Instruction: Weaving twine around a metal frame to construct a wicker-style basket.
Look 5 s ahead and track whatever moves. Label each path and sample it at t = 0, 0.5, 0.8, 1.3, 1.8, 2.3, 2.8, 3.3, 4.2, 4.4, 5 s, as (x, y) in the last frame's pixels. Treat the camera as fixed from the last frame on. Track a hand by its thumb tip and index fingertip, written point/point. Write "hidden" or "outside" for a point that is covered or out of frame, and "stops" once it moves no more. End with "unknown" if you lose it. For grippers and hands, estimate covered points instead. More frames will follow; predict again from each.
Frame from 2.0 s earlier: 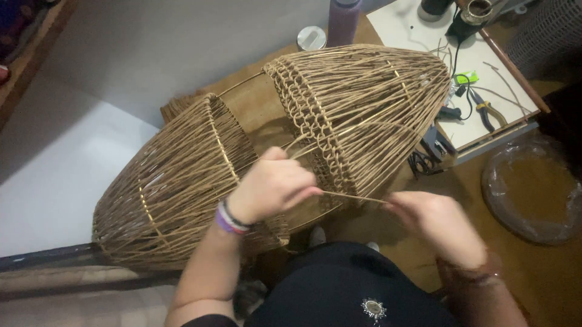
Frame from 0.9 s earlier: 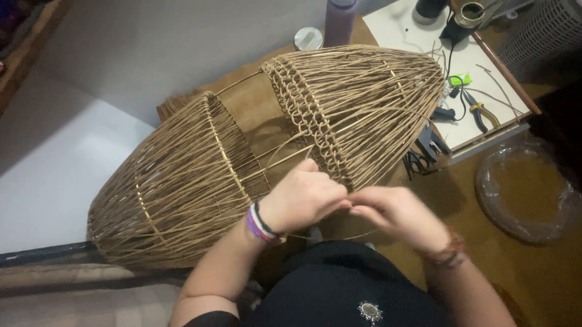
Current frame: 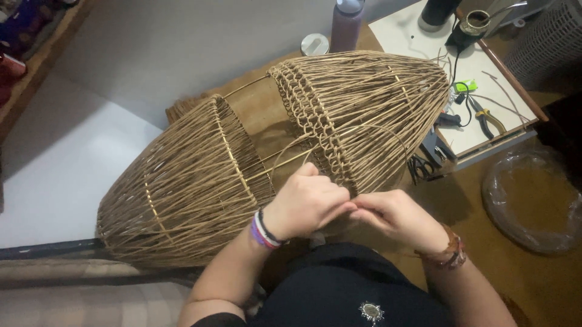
tan twine strand: (353, 203) (338, 199) (346, 206) (340, 208) (344, 202) (312, 198) (308, 163) (314, 154) (346, 148) (345, 148) (313, 160)
left hand: (353, 204)/(339, 204) (320, 191)/(306, 199) (338, 200)/(320, 203) (336, 205)/(320, 207) (281, 192)/(262, 205) (298, 154)/(295, 157) (302, 148)/(305, 149) (314, 136)/(312, 142) (317, 156)/(309, 144) (309, 157)/(299, 153) (297, 166)/(288, 163)
right hand: (352, 214)/(349, 217) (356, 212)/(362, 214) (348, 224)/(354, 209) (343, 216)/(365, 222) (414, 204)/(423, 205) (325, 202)/(313, 184) (310, 193)/(303, 186) (317, 181)/(311, 176) (320, 168)/(317, 161) (329, 170)/(321, 166) (334, 167)/(327, 168)

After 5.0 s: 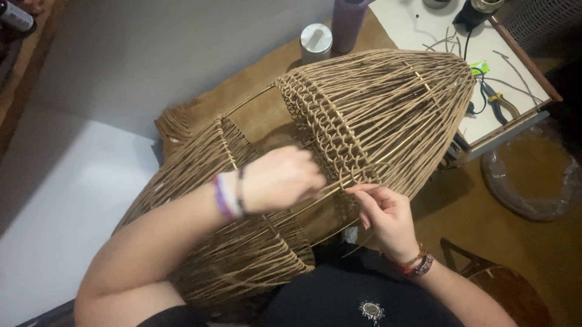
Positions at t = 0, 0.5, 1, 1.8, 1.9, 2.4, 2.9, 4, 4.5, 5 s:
tan twine strand: (335, 186) (331, 188) (346, 190) (342, 185) (343, 186) (347, 193) (333, 217) (335, 229) (348, 242) (341, 192)
left hand: (319, 197)/(308, 192) (310, 200)/(299, 201) (319, 186)/(326, 182) (307, 205)/(326, 187) (312, 211)/(324, 194) (319, 216)/(324, 212) (348, 167)/(340, 171) (351, 185)/(343, 189) (354, 190)/(345, 186) (348, 202)/(343, 181)
right hand: (359, 191)/(351, 192) (359, 189)/(350, 189) (354, 194)/(357, 195) (352, 183)/(355, 175) (352, 184)/(353, 176) (353, 187)/(354, 183) (347, 207)/(339, 201) (347, 219)/(334, 206) (357, 220)/(345, 207) (410, 198)/(401, 185)

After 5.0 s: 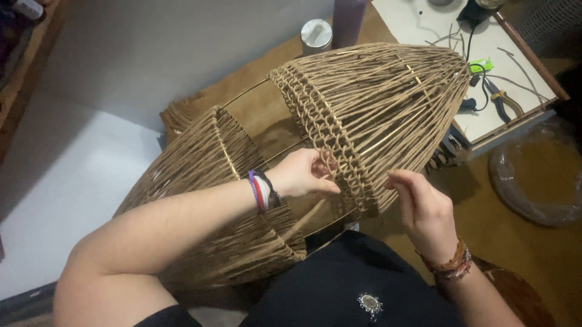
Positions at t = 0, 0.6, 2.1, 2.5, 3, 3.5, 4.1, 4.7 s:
tan twine strand: (331, 180) (328, 180) (326, 180) (330, 181) (335, 194) (361, 211) (356, 237) (368, 221)
left hand: (339, 190)/(336, 170) (342, 194)/(340, 169) (323, 196)/(328, 175) (323, 194)/(320, 169) (322, 204)/(329, 188) (345, 211)/(354, 206) (354, 239)/(336, 230) (363, 229)/(357, 228)
right hand: (397, 186)/(389, 173) (384, 174)/(367, 164) (342, 184)/(347, 178) (338, 180)/(338, 183) (360, 204)/(360, 208) (386, 203)/(383, 201) (368, 235)/(361, 219) (382, 248)/(369, 210)

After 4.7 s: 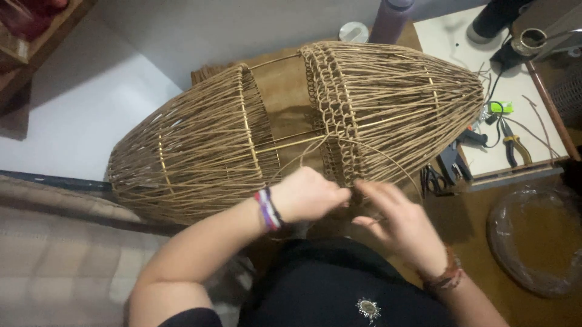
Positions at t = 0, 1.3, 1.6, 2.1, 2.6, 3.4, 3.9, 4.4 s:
tan twine strand: (350, 193) (409, 175) (397, 189) (375, 203) (366, 206) (374, 203) (364, 213) (372, 202)
left hand: (344, 198)/(338, 198) (358, 185)/(352, 204) (351, 190)/(350, 193) (369, 204)/(364, 204) (346, 208)/(336, 202) (338, 207)/(328, 203) (362, 221)/(361, 212) (336, 206)/(322, 205)
right hand: (356, 221)/(354, 182) (476, 218)/(472, 199) (472, 204)/(455, 181) (379, 219)/(369, 197) (391, 217)/(408, 175) (421, 209)/(417, 185) (360, 224)/(369, 220) (428, 219)/(418, 207)

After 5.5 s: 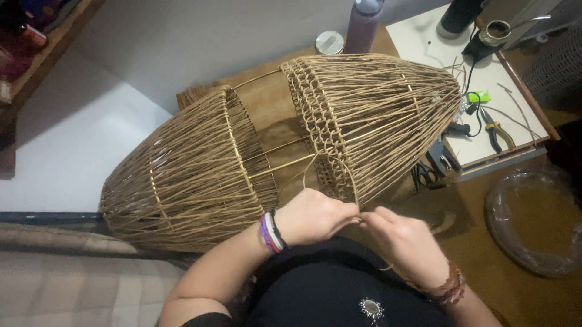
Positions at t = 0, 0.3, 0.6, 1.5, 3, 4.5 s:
tan twine strand: (359, 216) (366, 215) (374, 201) (363, 219) (365, 213) (371, 215)
left hand: (358, 224)/(345, 217) (342, 220)/(334, 217) (328, 211)/(317, 211) (356, 224)/(344, 220) (352, 219)/(342, 217) (346, 222)/(338, 221)
right hand: (362, 230)/(366, 226) (397, 222)/(395, 191) (428, 203)/(429, 196) (373, 226)/(370, 218) (386, 220)/(376, 199) (403, 218)/(397, 192)

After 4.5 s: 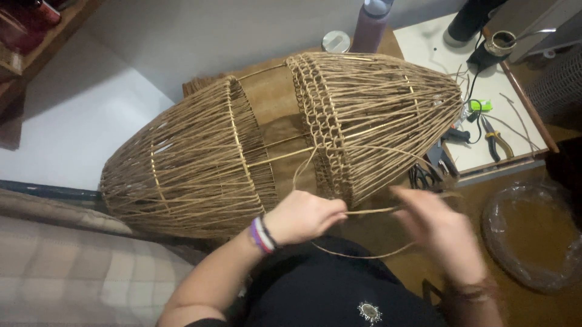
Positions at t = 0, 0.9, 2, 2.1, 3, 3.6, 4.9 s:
tan twine strand: (368, 212) (363, 210) (332, 187) (334, 174) (336, 181) (313, 170) (321, 154)
left hand: (344, 217)/(336, 216) (350, 214)/(338, 212) (321, 212)/(315, 214) (290, 199)/(283, 211) (312, 170)/(307, 171) (284, 172)/(282, 174) (292, 165)/(306, 152)
right hand: (400, 217)/(396, 191) (377, 223)/(376, 184) (369, 180)/(359, 192) (386, 160)/(379, 175) (364, 164)/(358, 157) (328, 183)/(321, 168) (327, 163)/(326, 159)

